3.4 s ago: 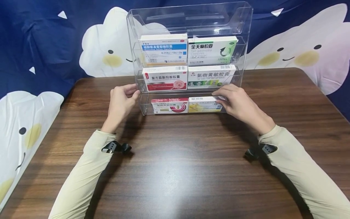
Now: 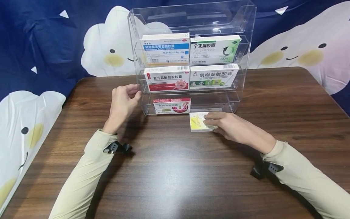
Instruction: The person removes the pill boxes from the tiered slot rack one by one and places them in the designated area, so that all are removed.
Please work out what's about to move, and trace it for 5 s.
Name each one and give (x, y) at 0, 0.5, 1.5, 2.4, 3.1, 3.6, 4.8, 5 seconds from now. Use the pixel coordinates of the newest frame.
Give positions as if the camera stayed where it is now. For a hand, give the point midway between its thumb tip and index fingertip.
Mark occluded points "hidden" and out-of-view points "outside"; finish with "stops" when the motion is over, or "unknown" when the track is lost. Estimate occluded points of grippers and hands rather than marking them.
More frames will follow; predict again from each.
small white pill box with magenta arcs: (172, 106) (172, 106) (172, 106) (173, 100) (172, 106) (171, 112) (171, 123) (171, 122)
right hand: (214, 126) (210, 123) (191, 101) (194, 96) (193, 102) (191, 107) (183, 131) (185, 130)

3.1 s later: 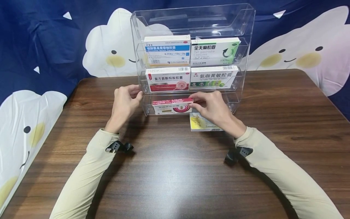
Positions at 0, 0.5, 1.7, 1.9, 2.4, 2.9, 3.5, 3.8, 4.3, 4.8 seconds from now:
small white pill box with magenta arcs: (173, 106) (171, 112) (171, 123) stops
right hand: (193, 102) (191, 107) (184, 131) (185, 130) (186, 130) (209, 89) (230, 70) (231, 70) (235, 71) (239, 66)

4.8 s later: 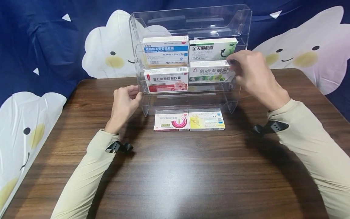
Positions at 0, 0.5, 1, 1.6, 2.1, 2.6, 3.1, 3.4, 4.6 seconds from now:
white pill box with green cartoon strip: (213, 72) (217, 68) (218, 67) (212, 98) (217, 122) (217, 139) (215, 142) stops
right hand: (237, 66) (241, 62) (246, 65) (235, 94) (237, 114) (235, 130) (234, 129) (223, 149) (218, 148)

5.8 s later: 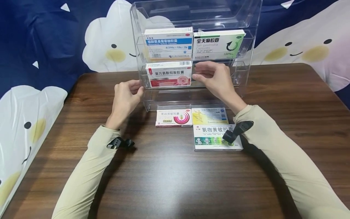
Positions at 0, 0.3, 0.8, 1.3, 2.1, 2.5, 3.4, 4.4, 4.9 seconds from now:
red and white pill box: (170, 74) (169, 74) (168, 74) (169, 70) (180, 73) (184, 85) (178, 119) (172, 132) (172, 138)
right hand: (198, 72) (193, 71) (192, 69) (194, 65) (208, 68) (210, 80) (202, 110) (195, 121) (193, 126)

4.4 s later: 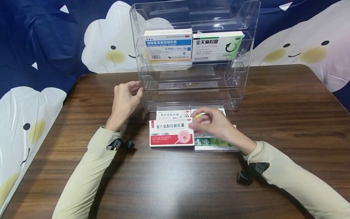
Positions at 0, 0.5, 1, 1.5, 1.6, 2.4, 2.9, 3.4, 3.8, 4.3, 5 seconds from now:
white and green pill box with curved arrow: (218, 47) (218, 47) (218, 47) (218, 47) (218, 47) (218, 47) (218, 47) (218, 47) (223, 34) (236, 24) (226, 70)
right hand: (195, 122) (193, 127) (178, 147) (181, 144) (181, 144) (233, 45) (240, 35) (239, 38) (247, 21) (265, 10) (256, 64)

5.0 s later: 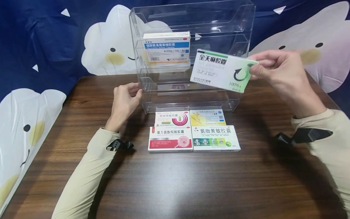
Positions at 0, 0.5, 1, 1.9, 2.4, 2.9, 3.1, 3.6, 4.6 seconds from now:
white and green pill box with curved arrow: (223, 71) (221, 113) (222, 148) (222, 168) (221, 166) (220, 165) stops
right hand: (252, 66) (245, 105) (243, 137) (242, 152) (224, 173) (224, 170) (223, 170) (225, 104) unknown

